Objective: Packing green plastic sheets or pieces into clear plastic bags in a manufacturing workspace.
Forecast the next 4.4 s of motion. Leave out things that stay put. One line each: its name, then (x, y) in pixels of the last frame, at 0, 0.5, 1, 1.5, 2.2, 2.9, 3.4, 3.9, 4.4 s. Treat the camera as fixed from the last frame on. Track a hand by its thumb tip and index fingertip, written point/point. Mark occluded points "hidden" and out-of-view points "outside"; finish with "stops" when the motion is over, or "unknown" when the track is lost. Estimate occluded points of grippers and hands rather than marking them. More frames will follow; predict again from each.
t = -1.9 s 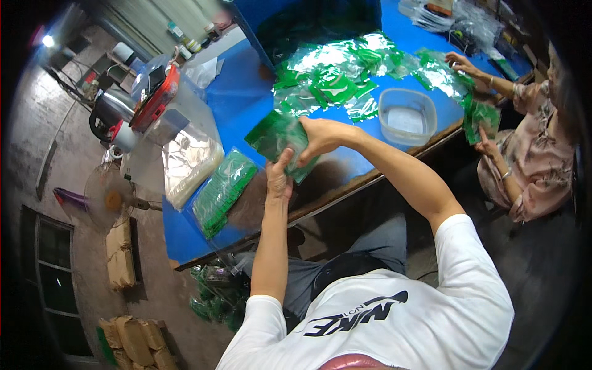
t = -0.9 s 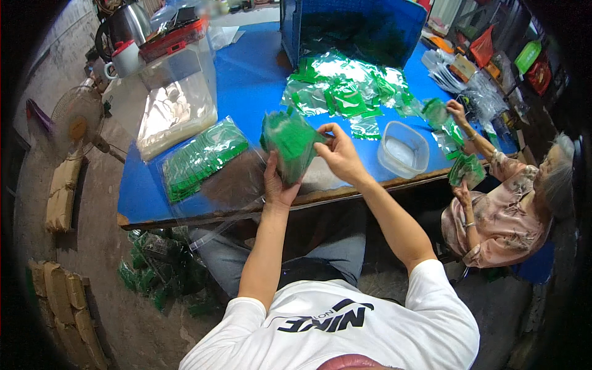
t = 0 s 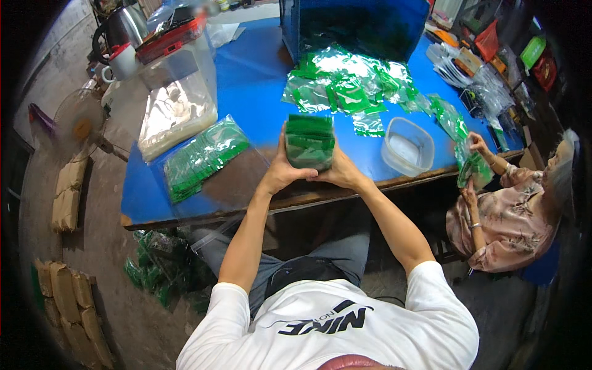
stack of green plastic packets: (310, 142) (311, 152) (278, 166) (291, 155) (309, 147) (303, 148) stops
left hand: (317, 175)/(289, 122) (318, 185)/(312, 150) (260, 180)/(287, 148) (289, 166)/(291, 151) (315, 172)/(287, 124) (310, 173)/(297, 130) (306, 157)/(295, 137) (309, 169)/(295, 135) (312, 169)/(300, 133)
right hand: (309, 180)/(321, 132) (316, 182)/(326, 145) (319, 164)/(283, 192) (295, 160)/(332, 139) (310, 174)/(320, 136) (307, 177)/(319, 139) (301, 178)/(314, 140) (305, 176)/(319, 139) (310, 178)/(315, 141)

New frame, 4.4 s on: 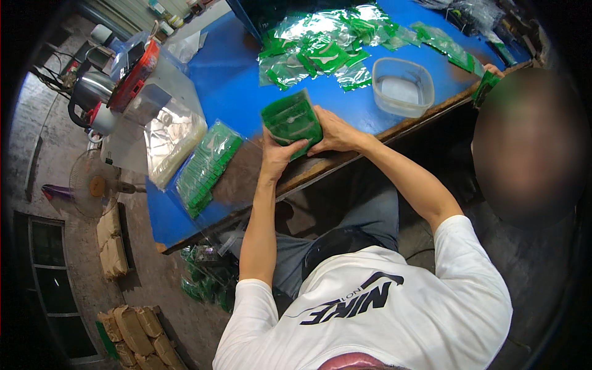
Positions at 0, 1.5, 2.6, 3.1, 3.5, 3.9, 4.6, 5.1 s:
stack of green plastic packets: (291, 123) (299, 125) (227, 139) (238, 150) (233, 156) (240, 152) stops
clear bag of green packets: (212, 173) (213, 178) (233, 171) (244, 168) (242, 173) (250, 170) stops
left hand: (307, 142)/(283, 112) (226, 214)/(226, 199) (250, 136)/(241, 131) (197, 167)/(206, 158) (212, 175)/(208, 162) (235, 176)/(212, 153) (239, 177)/(212, 152) (237, 177)/(215, 147)
right hand: (311, 151)/(303, 113) (305, 138)/(324, 90) (242, 150)/(242, 151) (237, 149)/(259, 133) (242, 167)/(257, 141) (250, 136)/(267, 142) (250, 131)/(257, 139) (273, 153)/(272, 161)

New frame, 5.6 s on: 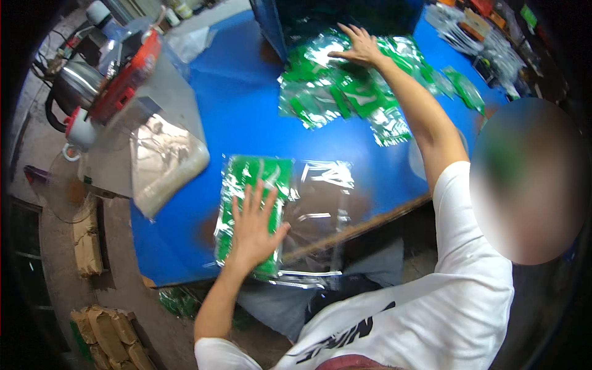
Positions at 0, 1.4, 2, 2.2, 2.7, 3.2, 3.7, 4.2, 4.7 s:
clear bag of green packets: (259, 215) (180, 259) stops
stack of green plastic packets: hidden (310, 219) (297, 250) (289, 248) (288, 254) (278, 263) (257, 269) (283, 262) (280, 250)
loose pile of green plastic packets: (352, 79) (308, 188) stops
left hand: (284, 227)/(271, 188) (320, 265)/(321, 255) (308, 255)/(308, 246) (298, 257)/(297, 247) (298, 260)/(294, 250) (285, 271)/(284, 257) (271, 282)/(259, 272) (290, 272)/(283, 256) (293, 264)/(285, 251)
right hand: (324, 58)/(336, 27) (329, 231)/(324, 220) (321, 232)/(304, 227) (323, 200)/(323, 170) (319, 235)/(307, 220) (303, 177)/(309, 157) (296, 248)/(297, 222) (300, 235)/(285, 230) (266, 190)/(268, 190)

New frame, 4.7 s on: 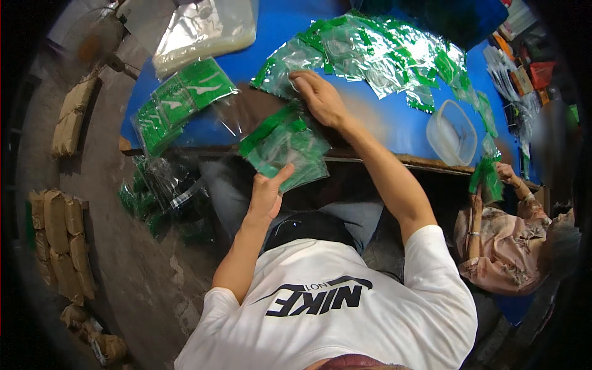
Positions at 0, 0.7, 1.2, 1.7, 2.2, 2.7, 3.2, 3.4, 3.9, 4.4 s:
stack of green plastic packets: (284, 150) (269, 157) (275, 149) (250, 173) (272, 164) (285, 157) (285, 152) (295, 150) (282, 155) (269, 155)
left hand: (290, 168)/(286, 154) (275, 174)/(269, 156) (277, 170)/(274, 151) (253, 196)/(263, 169) (277, 181)/(274, 165) (286, 178)/(285, 162) (288, 172)/(291, 160) (290, 173)/(293, 159) (282, 176)/(286, 160) (267, 177)/(273, 161)
right hand: (303, 86)/(300, 91) (299, 94)/(303, 81) (302, 82)/(315, 62) (309, 143)/(312, 130) (315, 148)/(310, 133) (324, 143)/(321, 128) (323, 110)/(329, 101) (351, 91)/(372, 69) (322, 129)/(316, 120) (307, 125)/(301, 107)

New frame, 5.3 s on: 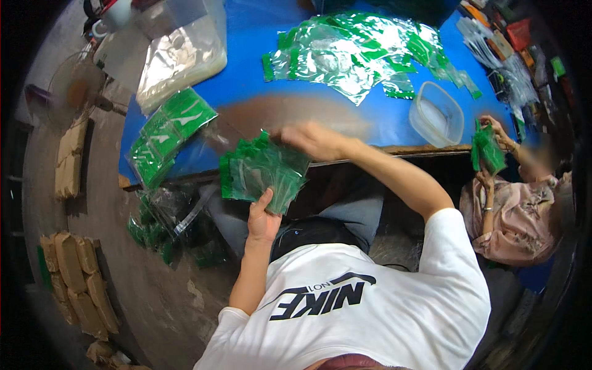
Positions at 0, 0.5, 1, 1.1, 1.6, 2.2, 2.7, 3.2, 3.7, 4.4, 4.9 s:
stack of green plastic packets: (265, 173) (269, 175) (271, 177) (267, 175) (271, 176) (260, 165) (270, 169) (267, 176) (279, 180) (268, 166) (268, 163)
left hand: (270, 189)/(271, 174) (270, 196)/(274, 175) (262, 202)/(272, 182) (260, 200)/(270, 180) (271, 195)/(274, 178) (259, 194)/(261, 175) (268, 196)/(268, 178) (264, 199)/(266, 181) (273, 204)/(281, 187) (267, 192)/(272, 175) (272, 192)/(273, 174)
right hand: (290, 129)/(282, 118) (303, 151)/(299, 133) (313, 149)/(318, 111) (313, 158)/(311, 127) (281, 109)/(277, 95) (309, 83)/(321, 58) (307, 86)/(316, 59) (340, 136)/(339, 126) (312, 162)/(312, 150) (313, 72)/(320, 55) (321, 71)/(331, 54)

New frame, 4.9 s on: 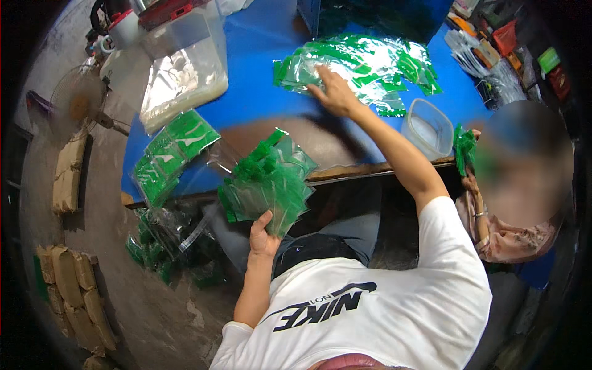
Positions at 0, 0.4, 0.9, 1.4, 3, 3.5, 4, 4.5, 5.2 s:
stack of green plastic packets: (267, 185) (269, 189) (261, 183) (280, 125) (303, 132) (301, 133) (311, 182) (301, 176) (261, 194)
left hand: (272, 212)/(272, 195) (270, 214)/(271, 198) (275, 207)/(271, 191) (282, 140)/(278, 122) (299, 160)/(264, 111) (302, 157)/(283, 124) (279, 172)/(262, 150) (235, 174)/(219, 138) (195, 187)/(194, 178)
right hand: (314, 95)/(323, 78) (317, 162)/(310, 136) (275, 199)/(282, 137) (295, 158)/(304, 106) (315, 141)/(319, 111) (309, 149)/(316, 90) (305, 176)/(305, 159) (307, 157)/(295, 159) (254, 178)/(251, 175)

